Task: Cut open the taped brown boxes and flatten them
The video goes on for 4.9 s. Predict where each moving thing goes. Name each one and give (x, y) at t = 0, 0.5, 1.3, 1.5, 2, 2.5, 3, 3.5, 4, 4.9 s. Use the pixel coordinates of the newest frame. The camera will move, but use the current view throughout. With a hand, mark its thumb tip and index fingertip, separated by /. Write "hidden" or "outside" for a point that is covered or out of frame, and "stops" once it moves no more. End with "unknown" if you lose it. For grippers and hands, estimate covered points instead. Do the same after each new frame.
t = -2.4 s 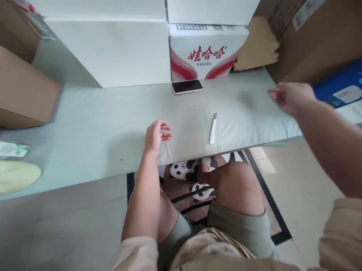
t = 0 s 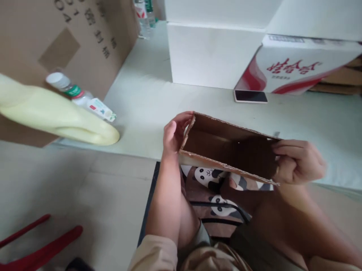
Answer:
brown cardboard box: (229, 149) (209, 148) (217, 144) (217, 144) (199, 132) (218, 89) (225, 121) (213, 126) stops
white utility knife: (277, 135) (277, 135) (277, 135) (277, 135) (277, 135) (277, 135) (277, 135) (277, 135) (278, 142) (313, 168)
left hand: (173, 120)/(188, 115) (213, 125)/(206, 115) (219, 124)/(212, 123) (214, 128)/(213, 128) (193, 122)/(188, 123) (210, 117)/(216, 124) (227, 139)/(219, 137) (234, 129)/(234, 119) stops
right hand: (285, 150)/(270, 154) (271, 135)/(268, 134) (275, 145)/(272, 140) (279, 145)/(273, 142) (271, 135)/(259, 135) (277, 153)/(277, 124) (277, 147)/(267, 131) (282, 145)/(265, 136) (266, 149)/(266, 150) (347, 221)/(294, 181)

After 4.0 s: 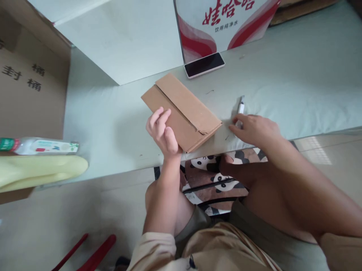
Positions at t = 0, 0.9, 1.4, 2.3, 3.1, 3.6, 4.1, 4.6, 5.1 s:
white utility knife: (240, 113) (218, 164) (222, 167) (217, 161) (221, 168) (219, 173) (223, 176) (214, 173) (207, 164)
right hand: (229, 126)/(234, 124) (239, 227)/(212, 178) (257, 234)/(214, 180) (215, 222)/(214, 177) (208, 175)/(209, 177) (208, 180)/(208, 180) (213, 181)/(210, 184) (211, 188)/(207, 188) (202, 173)/(196, 175)

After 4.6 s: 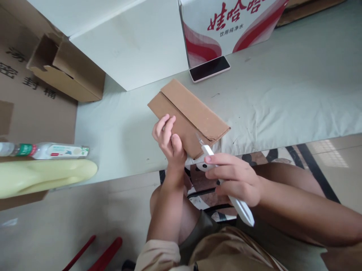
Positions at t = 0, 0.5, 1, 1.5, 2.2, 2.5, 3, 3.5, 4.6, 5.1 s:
brown cardboard box: (189, 117) (190, 116) (192, 116) (190, 118) (177, 114) (188, 108) (194, 102) (196, 101) (191, 138) (219, 163)
white utility knife: (227, 183) (220, 173) (224, 181) (237, 143) (248, 110) stops
left hand: (172, 134)/(175, 117) (173, 135)/(176, 117) (175, 134)/(177, 117) (173, 134)/(174, 119) (138, 127)/(151, 128) (156, 126)/(158, 124) (155, 128)/(163, 120) (162, 126)/(158, 140) unknown
right hand: (223, 197)/(218, 196) (213, 180)/(206, 181) (217, 176)/(212, 182) unknown

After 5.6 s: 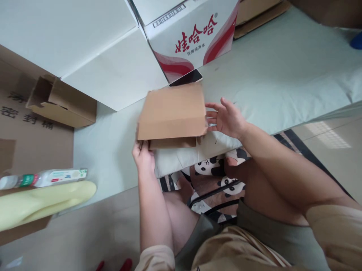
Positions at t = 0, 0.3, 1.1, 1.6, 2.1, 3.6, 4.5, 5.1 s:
brown cardboard box: (173, 115) (191, 116) (355, 24) (244, 10) stops
brown cardboard box: (63, 104) (63, 104) (63, 104) (63, 104) (63, 104) (63, 104) (73, 112) (144, 161)
white utility knife: (205, 117) (205, 117) (205, 117) (205, 117) (205, 117) (142, 133) (63, 122) (151, 178)
left hand: (149, 138)/(145, 133) (157, 145)/(155, 135) (142, 141)/(145, 142) (143, 138)/(146, 139) (138, 148)/(141, 149) (121, 163)/(118, 168) (105, 171)/(108, 178) (79, 184)/(93, 172)
right hand: (217, 95)/(206, 108) (213, 111)/(213, 111) (320, 101)/(333, 118) (255, 90)/(262, 93) (250, 116)/(246, 109) (166, 123)/(165, 122) (60, 107)/(70, 109) (158, 158)/(177, 162)

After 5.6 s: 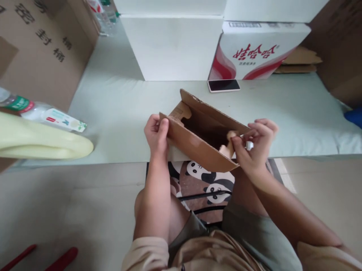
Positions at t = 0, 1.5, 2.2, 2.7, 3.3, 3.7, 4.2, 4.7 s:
brown cardboard box: (204, 134) (210, 133) (211, 134) (212, 134) (212, 135) (196, 133) stops
white utility knife: (247, 145) (263, 145) (263, 145) (265, 144) (263, 144) (265, 139) (255, 142) (256, 142)
left hand: (165, 117)/(164, 123) (188, 113)/(184, 106) (197, 116)/(193, 106) (197, 116)/(196, 108) (197, 115)/(196, 109) (173, 111)/(177, 106) unknown
right hand: (234, 135)/(243, 126) (250, 144)/(245, 129) (250, 145)/(243, 132) (252, 144)/(243, 131) (249, 147)/(243, 128) (257, 139)/(255, 123) (240, 142)/(237, 125) (243, 138)/(244, 121)

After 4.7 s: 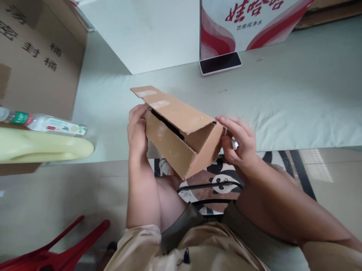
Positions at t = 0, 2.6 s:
brown cardboard box: (181, 132) (191, 90)
left hand: (143, 116)/(149, 107) (160, 112)/(176, 122)

